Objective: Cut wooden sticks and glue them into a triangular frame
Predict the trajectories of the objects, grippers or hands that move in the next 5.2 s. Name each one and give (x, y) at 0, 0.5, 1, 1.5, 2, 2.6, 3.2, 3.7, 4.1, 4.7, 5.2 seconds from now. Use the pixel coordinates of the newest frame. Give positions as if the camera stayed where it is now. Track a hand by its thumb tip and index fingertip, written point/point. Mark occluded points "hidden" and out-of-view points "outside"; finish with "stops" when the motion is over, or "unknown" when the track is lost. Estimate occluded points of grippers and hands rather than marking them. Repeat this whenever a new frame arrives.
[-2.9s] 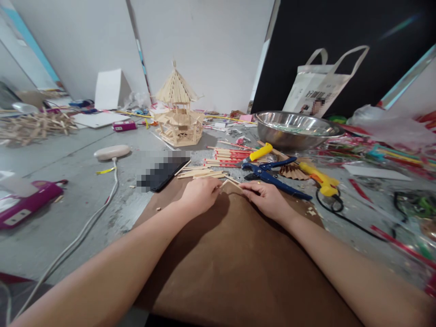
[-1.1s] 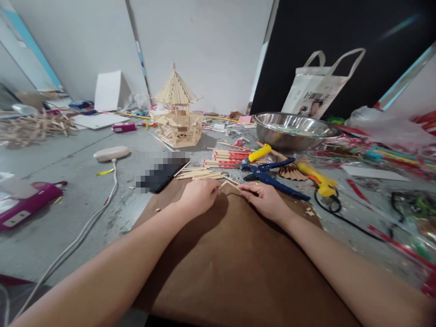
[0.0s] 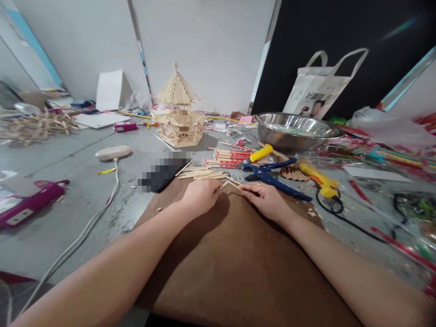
V-shaped glued wooden stick pair: (228, 183) (228, 182) (228, 182) (227, 182) (228, 180) (230, 180) (232, 188) stops
left hand: (218, 191)/(219, 193) (218, 191)/(220, 193) (218, 191)/(220, 194) (221, 191)/(221, 193) (221, 190)/(222, 192) (223, 188)/(224, 188) (227, 193)/(232, 190) (229, 191)/(229, 192) (231, 194)/(229, 192) (231, 194)/(230, 189) (230, 192)/(231, 193)

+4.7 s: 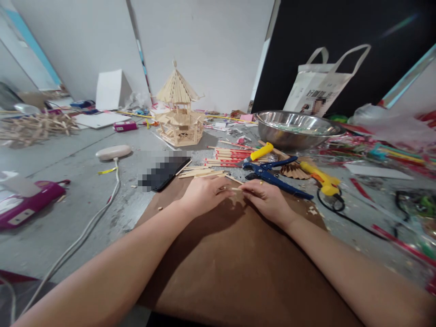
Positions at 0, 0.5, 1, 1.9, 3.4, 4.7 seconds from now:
V-shaped glued wooden stick pair: (232, 189) (234, 189) (234, 190) (229, 186) (229, 180) (227, 187)
left hand: (232, 192)/(230, 188) (231, 191)/(231, 192) (232, 192)/(233, 189) (228, 190)/(228, 178) (224, 188)/(222, 196) (222, 187)/(226, 185)
right hand: (245, 192)/(239, 192) (245, 193)/(238, 193) (245, 194)/(238, 193) (246, 191)/(239, 190) (246, 191)/(236, 187) (252, 185)/(247, 183)

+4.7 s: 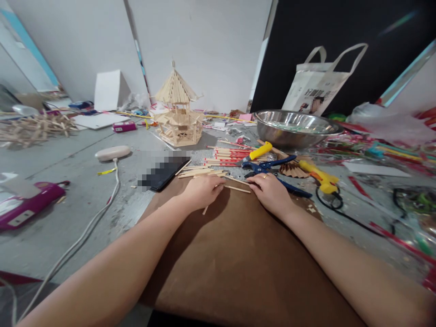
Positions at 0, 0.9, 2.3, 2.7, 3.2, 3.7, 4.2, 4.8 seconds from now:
V-shaped glued wooden stick pair: (226, 186) (207, 211) (207, 212) (207, 213) (206, 213) (205, 213) (199, 214) (207, 196)
single wooden stick: (240, 182) (241, 186) (238, 190) (238, 191) (237, 191) (237, 191) (241, 186) (236, 182)
left hand: (222, 186)/(226, 185) (216, 194)/(210, 195) (217, 192)/(214, 193) (217, 192)/(216, 193) (218, 192)/(218, 192) (217, 192)/(217, 193) (220, 194)/(221, 195) (212, 179)/(209, 183)
right hand: (251, 184)/(246, 182) (253, 192)/(248, 192) (247, 193)/(242, 194) (245, 193)/(241, 195) (244, 194)/(240, 195) (244, 193)/(240, 194) (250, 188)/(246, 189) (236, 195)/(231, 193)

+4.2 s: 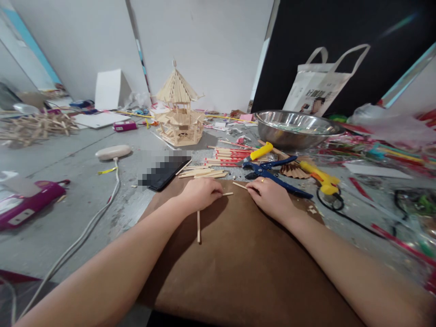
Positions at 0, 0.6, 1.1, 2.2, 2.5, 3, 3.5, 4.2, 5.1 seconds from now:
V-shaped glued wooden stick pair: (199, 214) (207, 196) (209, 193) (215, 185) stops
left hand: (221, 194)/(222, 196) (212, 180)/(210, 183) (214, 179)/(209, 184) (212, 192)/(208, 189) (211, 191)/(206, 191) stops
right hand: (250, 188)/(247, 190) (236, 196)/(231, 193) (241, 193)/(241, 196) (247, 190)/(246, 192) stops

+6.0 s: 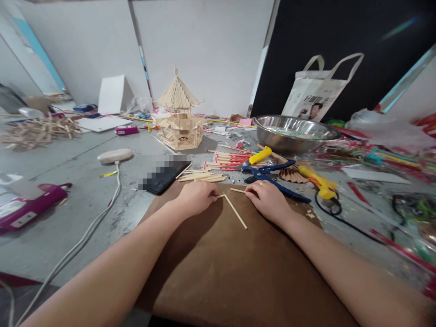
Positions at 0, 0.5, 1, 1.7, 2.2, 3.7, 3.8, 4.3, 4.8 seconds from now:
V-shaped glued wooden stick pair: (225, 197) (226, 198) (227, 199) (227, 199) (226, 200) (217, 214) stops
single wooden stick: (240, 191) (237, 196) (235, 196) (235, 196) (235, 196) (235, 199) stops
left hand: (215, 197)/(214, 197) (214, 196)/(214, 198) (215, 196)/(217, 198) (217, 194)/(220, 197) (218, 194)/(220, 197) (223, 206)/(219, 204) stops
right hand: (247, 192)/(247, 195) (244, 195)/(240, 197) (243, 196)/(239, 197) (243, 196)/(240, 197) (244, 196)/(240, 198) (242, 200)/(239, 201) stops

